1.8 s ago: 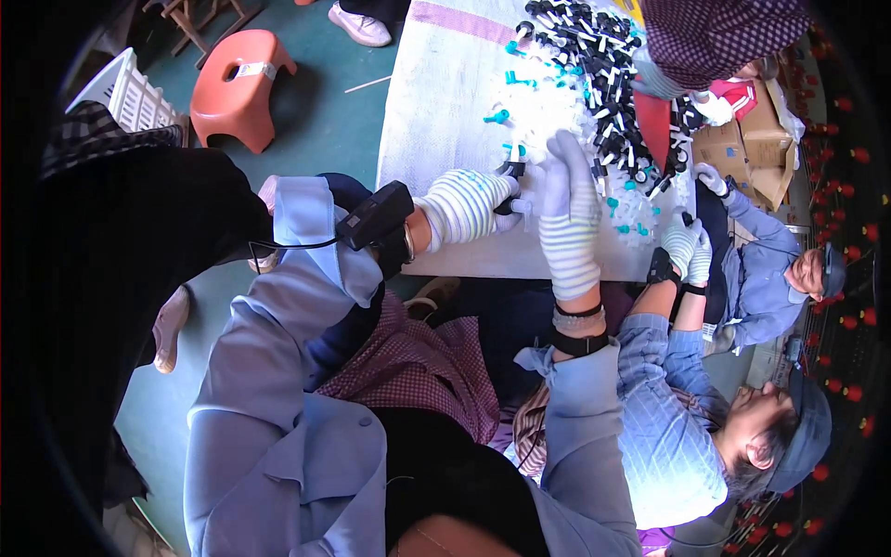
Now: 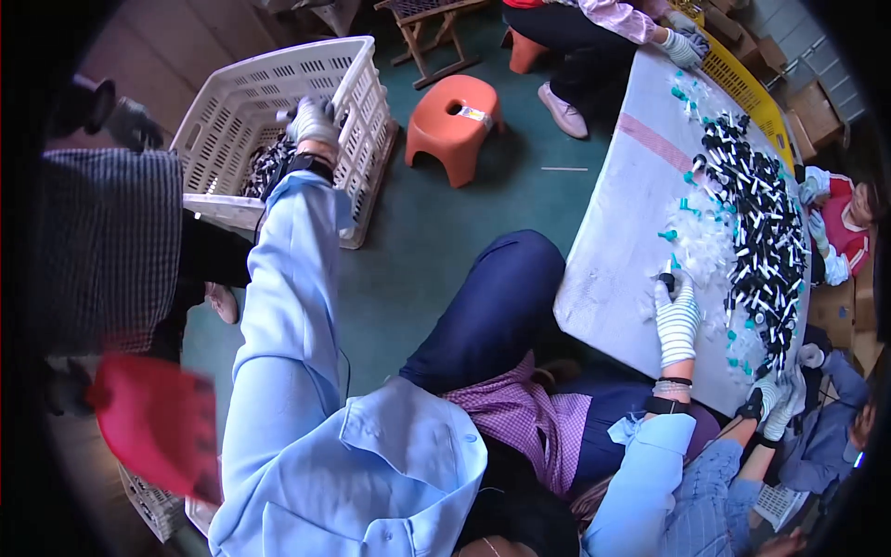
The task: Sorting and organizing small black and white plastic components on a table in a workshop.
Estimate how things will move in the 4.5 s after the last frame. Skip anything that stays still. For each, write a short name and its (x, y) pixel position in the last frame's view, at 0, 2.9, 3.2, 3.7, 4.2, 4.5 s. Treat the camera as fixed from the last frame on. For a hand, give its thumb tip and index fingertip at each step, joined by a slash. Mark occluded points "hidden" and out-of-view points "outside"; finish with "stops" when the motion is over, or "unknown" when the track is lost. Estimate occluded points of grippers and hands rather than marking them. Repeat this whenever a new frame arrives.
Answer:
left hand: (302, 96)/(300, 96) (666, 304)/(662, 292) (668, 315)/(665, 296) (658, 308)/(659, 292) (655, 316)/(654, 308) (659, 318)/(659, 312)
right hand: (662, 286)/(673, 269) (677, 296)/(681, 278) (675, 304)/(682, 286) (663, 301)/(674, 284) (671, 234)/(661, 234) (656, 239)/(647, 257)

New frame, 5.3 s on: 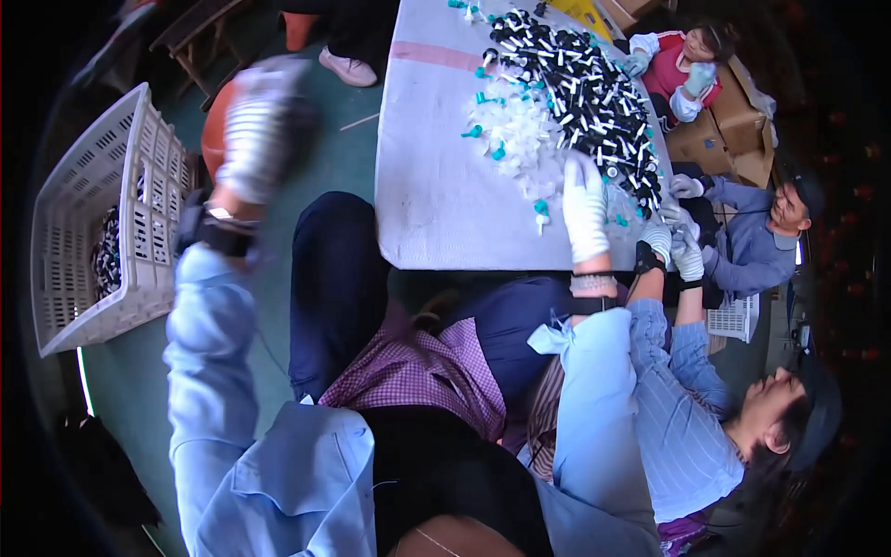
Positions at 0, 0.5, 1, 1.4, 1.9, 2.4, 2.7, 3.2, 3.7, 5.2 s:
black pump cap with white stem: hidden hidden (574, 175) (571, 174) (548, 171) (541, 158) (547, 169) (543, 160) (503, 208) hidden
left hand: (304, 95)/(309, 83) (118, 215)/(114, 211) (402, 134)/(413, 121) (509, 226)/(514, 219) (513, 220)/(517, 217) (514, 193)/(519, 164) (510, 196)/(514, 179) (514, 195)/(514, 172) (518, 213)/(510, 199) (517, 264)/(523, 255)
right hand: (572, 163)/(572, 159) (531, 223)/(544, 216) (578, 201)/(577, 198) (571, 187)/(578, 189) (558, 185)/(570, 179) (557, 166)/(547, 167) (547, 176)/(556, 169) (540, 177)/(547, 161) (539, 202)/(542, 197) (441, 168)/(452, 191)

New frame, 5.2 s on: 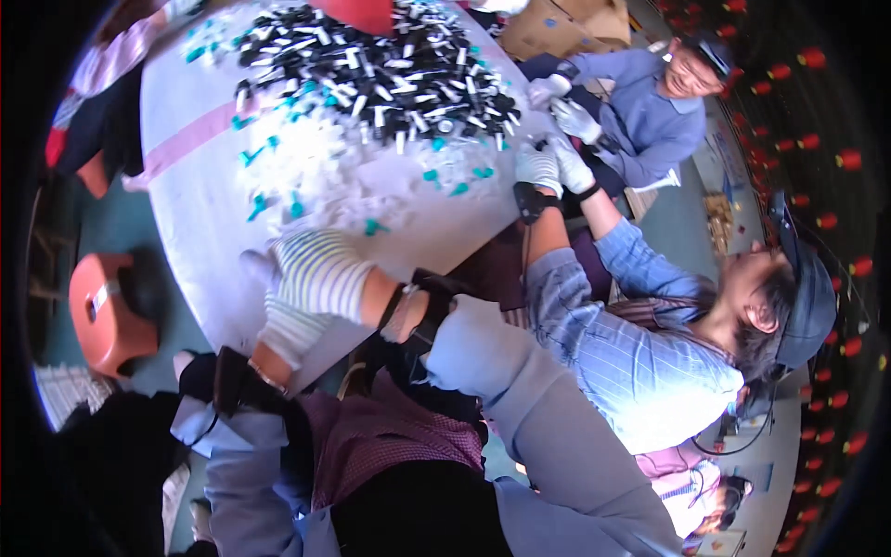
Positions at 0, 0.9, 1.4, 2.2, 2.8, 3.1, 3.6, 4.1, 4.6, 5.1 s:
black pump cap with white stem: hidden hidden hidden hidden hidden hidden (407, 104) (388, 192) (343, 254) (348, 255)
left hand: (392, 294)/(395, 277) (331, 273)/(322, 261) (319, 273)/(322, 272) unknown
right hand: (252, 264)/(284, 267) (329, 218)/(326, 207) (331, 244)/(333, 239) (353, 236)/(353, 230) (361, 228)/(362, 214) (357, 209)/(369, 178) (346, 229)/(352, 237) (354, 218)/(361, 215) (352, 222)/(360, 208) (350, 225)/(359, 199)

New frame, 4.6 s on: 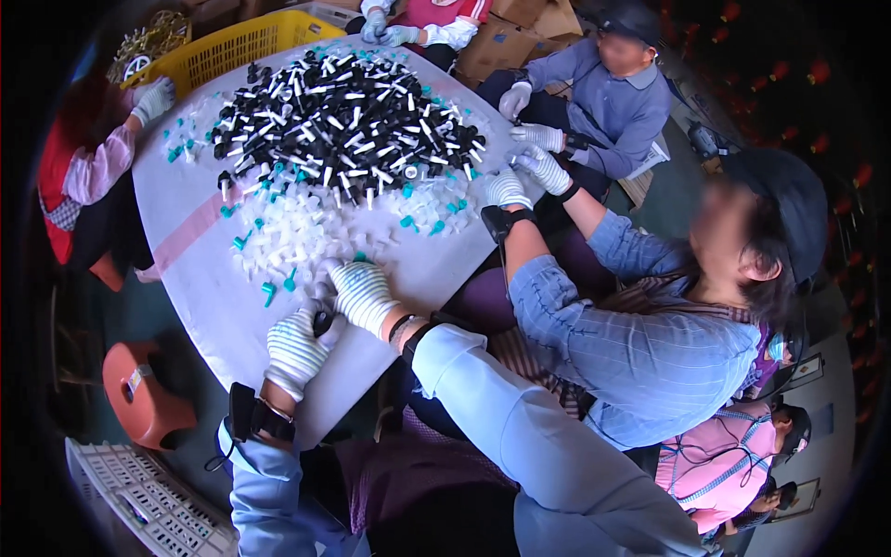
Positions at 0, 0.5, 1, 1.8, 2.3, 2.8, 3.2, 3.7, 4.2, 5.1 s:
black pump cap with white stem: (322, 322) (324, 322) (320, 326) (324, 312) (334, 301) (323, 314) stops
left hand: (339, 323)/(320, 311) (343, 323)/(324, 316) (345, 327)/(322, 318) (342, 314)/(329, 304) (344, 312)/(334, 296) (344, 318)/(328, 307) stops
right hand: (326, 290)/(329, 275) (326, 293)/(328, 267) (322, 290)/(328, 276) (344, 286)/(327, 262) (356, 281)/(344, 261) (333, 299)/(318, 284) (334, 306)/(313, 287) (334, 304)/(315, 286) stops

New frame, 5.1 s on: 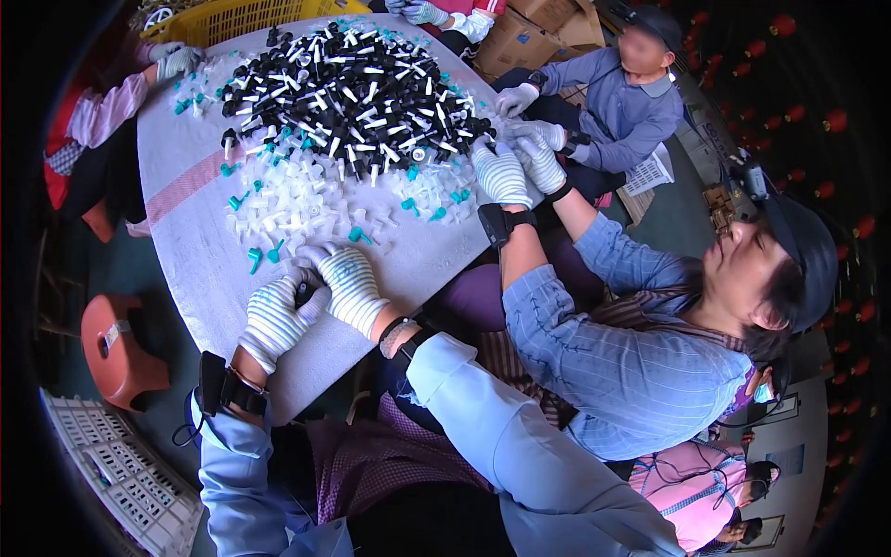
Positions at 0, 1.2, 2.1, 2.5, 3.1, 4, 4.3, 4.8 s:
clear plastic nozzle head: hidden hidden hidden hidden hidden (302, 282) (322, 274) hidden

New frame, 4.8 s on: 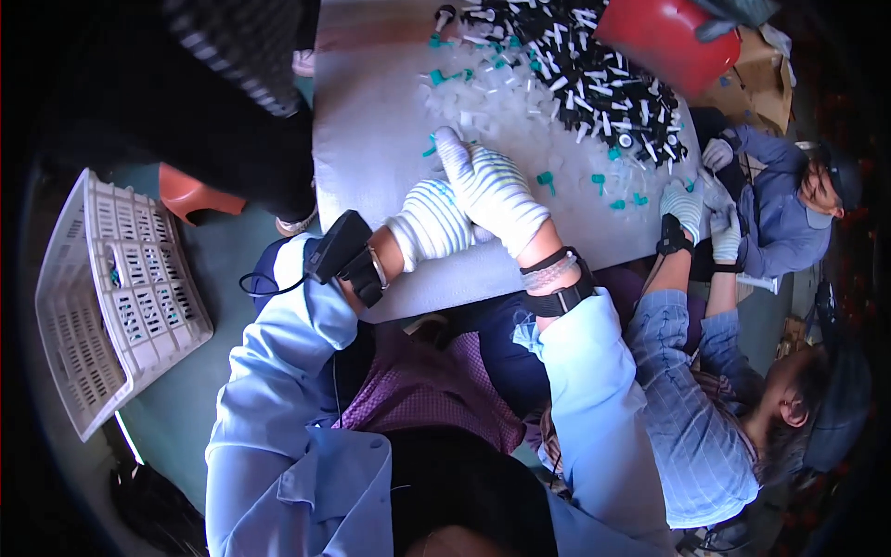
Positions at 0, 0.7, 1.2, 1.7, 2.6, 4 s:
black pump cap with white stem: hidden (591, 195) (572, 183) (554, 173) (550, 171) (487, 198)
clear plastic nozzle head: hidden hidden (482, 203) (473, 183) hidden hidden
left hand: (490, 232)/(485, 211) (477, 229)/(467, 208) (490, 222)/(474, 202) (488, 199)/(479, 196) (88, 278)/(76, 312) (504, 208)/(488, 195)
right hand: (441, 136)/(451, 157) (498, 147)/(490, 144) (546, 176)/(553, 166) (538, 171)/(556, 148) (549, 160)/(557, 147) (544, 144)/(551, 140)

